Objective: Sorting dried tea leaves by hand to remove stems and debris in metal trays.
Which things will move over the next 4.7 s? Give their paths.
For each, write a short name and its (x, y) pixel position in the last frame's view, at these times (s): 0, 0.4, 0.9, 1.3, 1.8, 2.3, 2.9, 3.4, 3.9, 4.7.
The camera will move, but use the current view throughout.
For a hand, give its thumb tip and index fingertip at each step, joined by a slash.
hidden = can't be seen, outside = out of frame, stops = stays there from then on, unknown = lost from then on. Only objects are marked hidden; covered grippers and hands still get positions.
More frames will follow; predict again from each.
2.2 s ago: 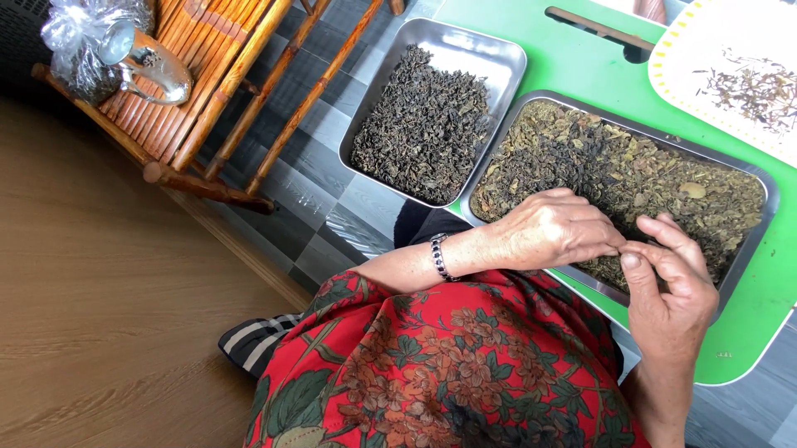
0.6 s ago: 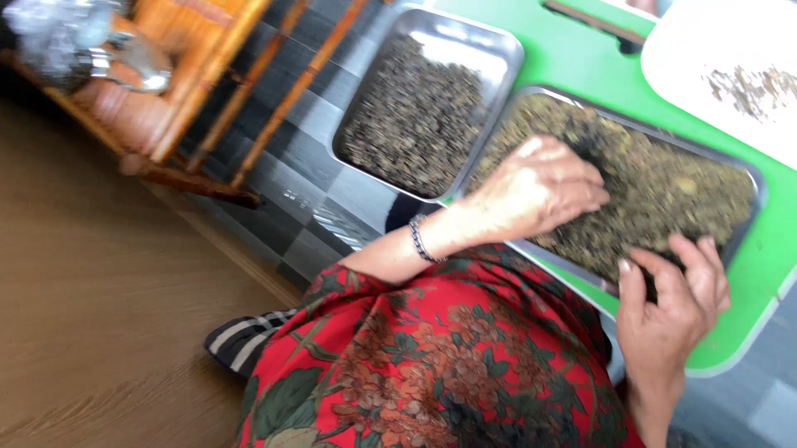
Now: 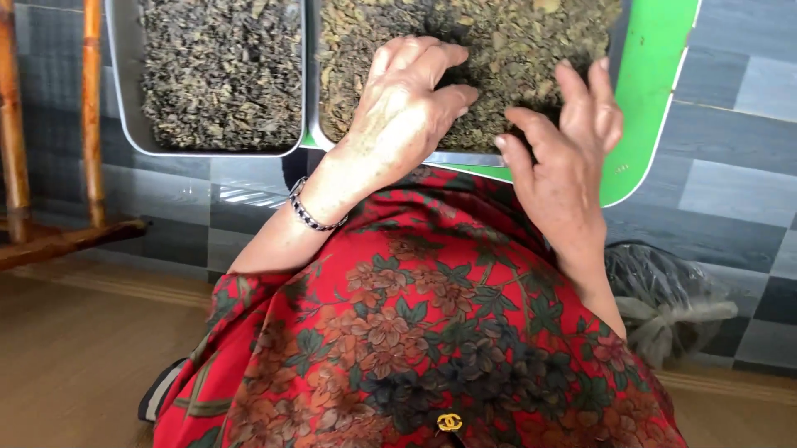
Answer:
left hand: (467, 103)/(473, 86) (479, 105)/(479, 99) (461, 100)/(473, 94) (501, 106)/(496, 108) (509, 101)/(513, 45) (515, 124)/(519, 109) (520, 117)/(521, 107) (528, 105)/(517, 105) (521, 97)/(511, 102) (530, 78)/(520, 71)
right hand: (499, 135)/(511, 114) (527, 127)/(506, 118) (532, 111)/(513, 120) (545, 111)/(533, 103) (555, 113)/(543, 104) (558, 111)/(547, 103) (565, 108)/(549, 97) (562, 109)/(551, 95) (575, 114)/(567, 100) (584, 121)/(564, 115)

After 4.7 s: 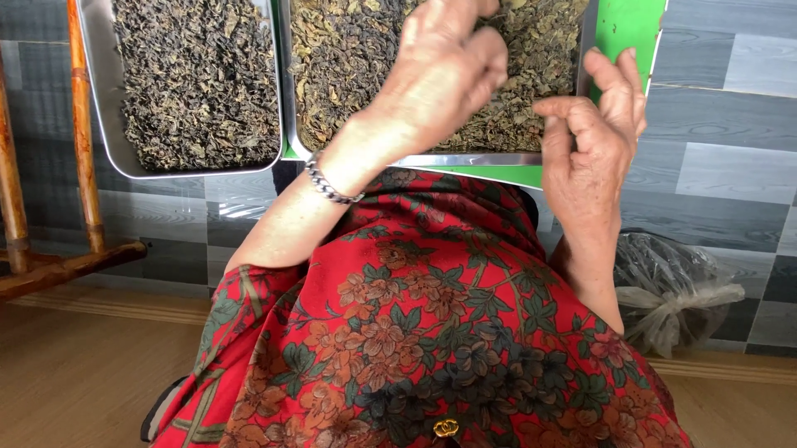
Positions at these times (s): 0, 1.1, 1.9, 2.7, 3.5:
left hand: (499, 77)/(488, 71) (454, 70)/(473, 42) (372, 70)/(364, 55) (322, 67)/(318, 54) (472, 83)/(469, 88)
right hand: (557, 116)/(537, 111) (518, 117)/(509, 107) (498, 125)/(494, 112) (506, 131)/(504, 118) (510, 137)/(506, 124)

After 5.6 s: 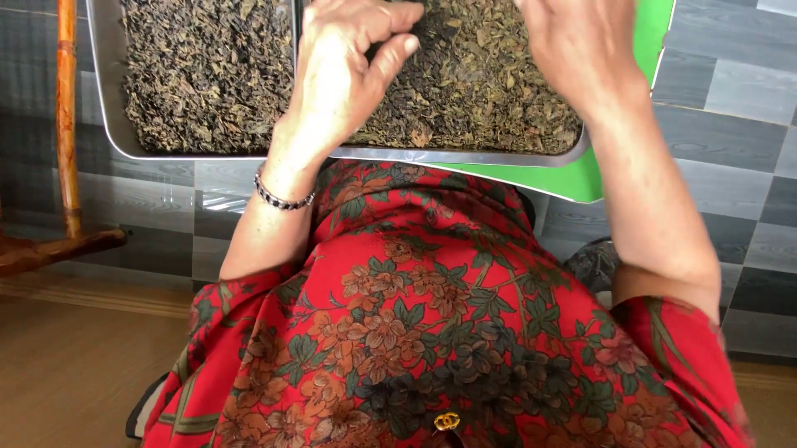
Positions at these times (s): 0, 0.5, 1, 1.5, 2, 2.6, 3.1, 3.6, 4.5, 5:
dried tea leaf with stem: hidden hidden hidden (459, 72) (476, 89) (348, 34) hidden hidden hidden hidden
left hand: (416, 41)/(422, 17) (409, 59)/(414, 41) (411, 79)/(420, 57) (453, 76)/(456, 57) (470, 94)/(477, 89) (329, 37)/(338, 38) (142, 78)/(153, 91) (144, 71)/(140, 74) unknown

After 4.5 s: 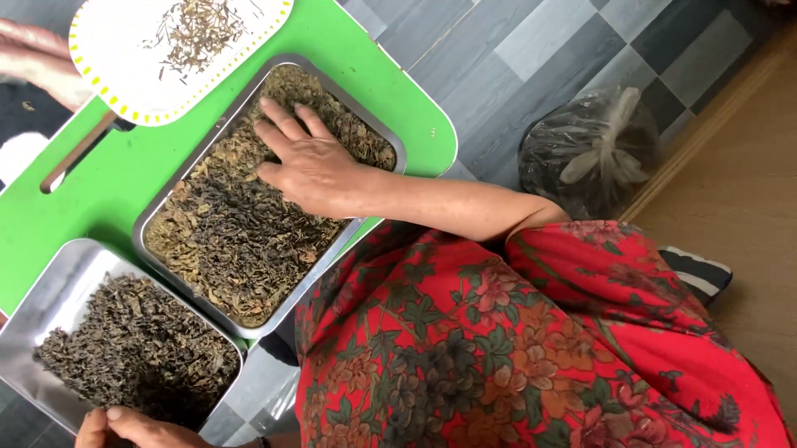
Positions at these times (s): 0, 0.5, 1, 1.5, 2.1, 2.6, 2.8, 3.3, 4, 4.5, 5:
dried tea leaf with stem: hidden hidden hidden hidden hidden hidden hidden hidden (273, 188) (274, 225) (170, 284)
right hand: (291, 178)/(287, 184) (272, 165)/(278, 158) (289, 146)/(280, 149) (295, 167)/(273, 164) (302, 162)/(287, 160) (311, 194)/(293, 185) (303, 190)/(296, 190) (317, 189)/(290, 186) (272, 191)/(274, 183) (278, 228)/(276, 222) (309, 159)/(305, 153)

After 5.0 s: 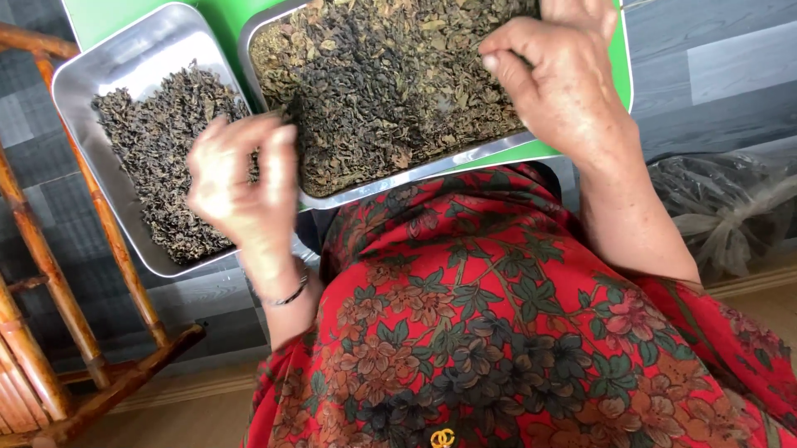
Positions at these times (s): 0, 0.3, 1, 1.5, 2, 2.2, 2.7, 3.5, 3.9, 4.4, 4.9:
left hand: (283, 126)/(278, 129) (179, 175)/(168, 180) (184, 179)/(175, 180) (186, 177)/(178, 178) (188, 177)/(178, 178) (187, 176)/(178, 175) (187, 179)/(178, 178) (156, 195)/(142, 188) (163, 190)/(158, 185) (202, 174)/(199, 174) (228, 168)/(225, 161)
right hand: (484, 60)/(485, 51) (484, 75)/(464, 71) (493, 116)/(472, 129) (449, 85)/(459, 71) (473, 72)/(457, 70) (469, 80)/(450, 66) (465, 75)/(454, 76) (238, 122)/(247, 133) (311, 95)/(311, 96) (473, 69)/(460, 50) (463, 77)/(444, 77)

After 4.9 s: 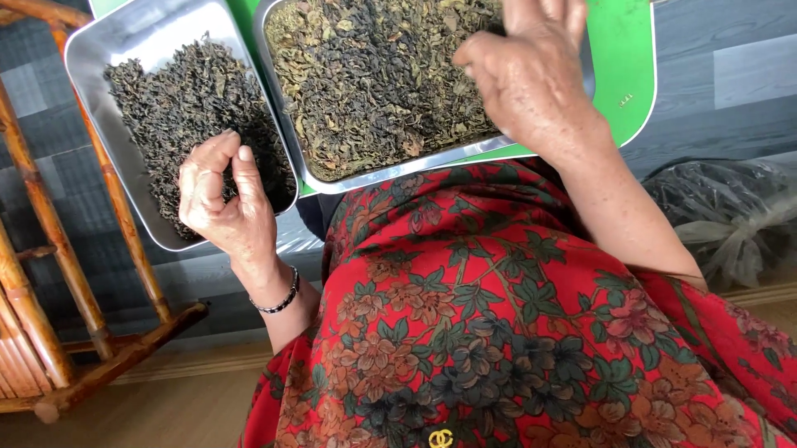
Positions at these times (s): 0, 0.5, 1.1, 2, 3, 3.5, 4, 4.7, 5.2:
dried tea leaf with stem: hidden (445, 83) (441, 78) (447, 109) hidden hidden hidden hidden hidden
left hand: (237, 147)/(234, 141) (246, 148)/(243, 146) (318, 154)/(325, 153) (437, 122)/(438, 102) (179, 161)/(183, 164) (182, 150)/(182, 147) (429, 98)/(435, 102) (462, 101)/(463, 102) (443, 109)/(443, 102)
right hand: (481, 66)/(462, 64) (464, 78)/(448, 78) (446, 72)/(450, 72) (457, 104)/(452, 95) (438, 93)/(444, 92) (463, 68)/(465, 60) (485, 98)/(487, 90) (479, 115)/(480, 108) (474, 120)/(478, 107)

